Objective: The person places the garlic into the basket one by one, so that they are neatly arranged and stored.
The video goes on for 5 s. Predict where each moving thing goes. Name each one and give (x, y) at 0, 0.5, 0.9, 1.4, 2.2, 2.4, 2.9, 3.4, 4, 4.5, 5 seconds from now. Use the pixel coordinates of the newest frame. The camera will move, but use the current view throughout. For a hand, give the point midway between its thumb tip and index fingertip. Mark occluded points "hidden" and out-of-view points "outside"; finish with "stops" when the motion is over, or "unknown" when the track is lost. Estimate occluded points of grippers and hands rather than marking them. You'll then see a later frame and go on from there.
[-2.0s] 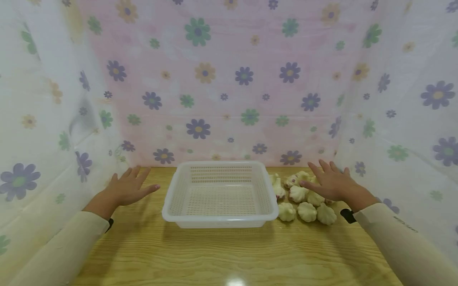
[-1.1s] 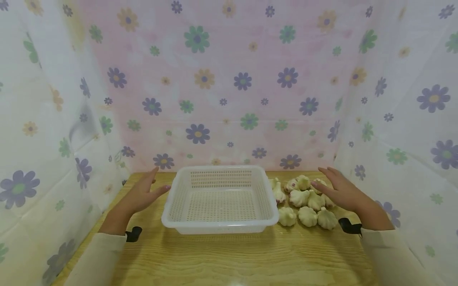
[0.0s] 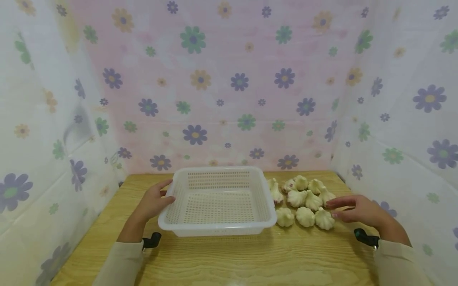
white garlic bulb: (324, 219) (324, 219) (324, 219) (324, 219) (323, 210) (321, 205) (308, 193) (288, 180) (258, 175) (237, 179) (224, 183)
right hand: (337, 209) (334, 214) (330, 214) (329, 214) (331, 207) (331, 202) (317, 190) (297, 178) (264, 173) (242, 176) (228, 180)

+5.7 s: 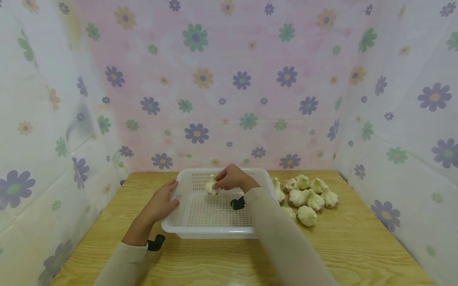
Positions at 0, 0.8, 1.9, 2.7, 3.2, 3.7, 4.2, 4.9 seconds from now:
white garlic bulb: (212, 187) (199, 189) (194, 194) (193, 197) (194, 193) stops
right hand: (217, 185) (206, 189) (203, 192) (200, 197) (202, 194) (208, 187) (229, 175) (268, 180)

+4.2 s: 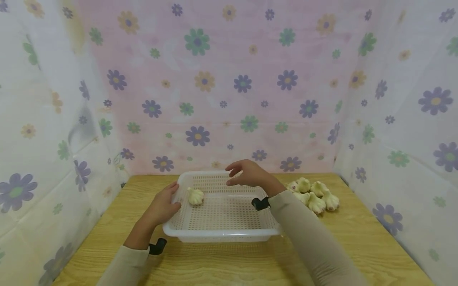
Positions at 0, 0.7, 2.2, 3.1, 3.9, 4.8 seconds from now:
right hand: (229, 178) (269, 182) (315, 209) (314, 219) (314, 220) (316, 211)

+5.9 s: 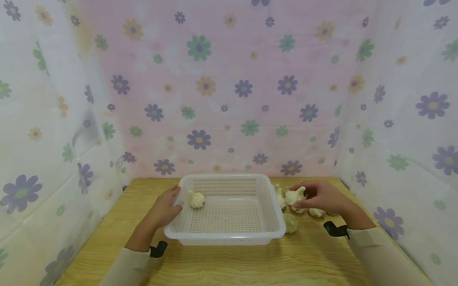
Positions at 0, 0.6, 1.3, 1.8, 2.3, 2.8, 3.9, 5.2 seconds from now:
white garlic bulb: (295, 197) (275, 189) (252, 185) (237, 184) (228, 187) (224, 190) (216, 195) (213, 194)
right hand: (298, 199) (278, 190) (256, 186) (242, 184) (234, 186) (228, 190) (222, 193) (220, 193)

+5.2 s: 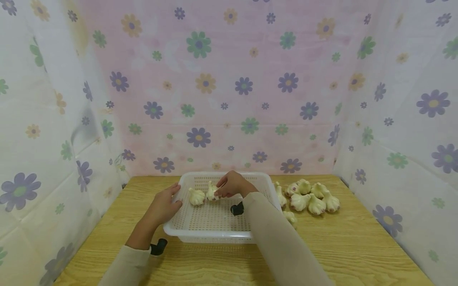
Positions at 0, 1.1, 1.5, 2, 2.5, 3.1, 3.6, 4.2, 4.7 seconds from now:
right hand: (219, 192) (220, 192) (221, 190) (226, 186) (237, 177) (256, 174) (279, 176) (294, 189) (296, 202)

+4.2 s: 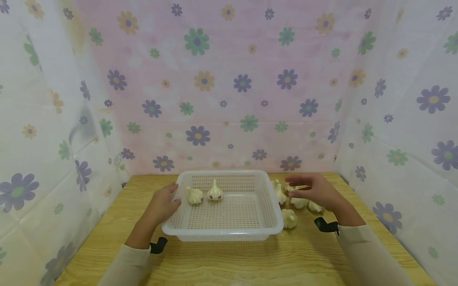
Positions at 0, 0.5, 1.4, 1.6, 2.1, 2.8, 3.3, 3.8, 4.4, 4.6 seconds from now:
white garlic bulb: (289, 218) (289, 218) (289, 218) (288, 218) (288, 218) (289, 217) (289, 213) (290, 204) (282, 190) (277, 186)
right hand: (293, 187) (296, 200) (295, 214) (295, 215) (295, 216) (295, 214) (297, 210) (298, 201) (290, 188) (284, 184)

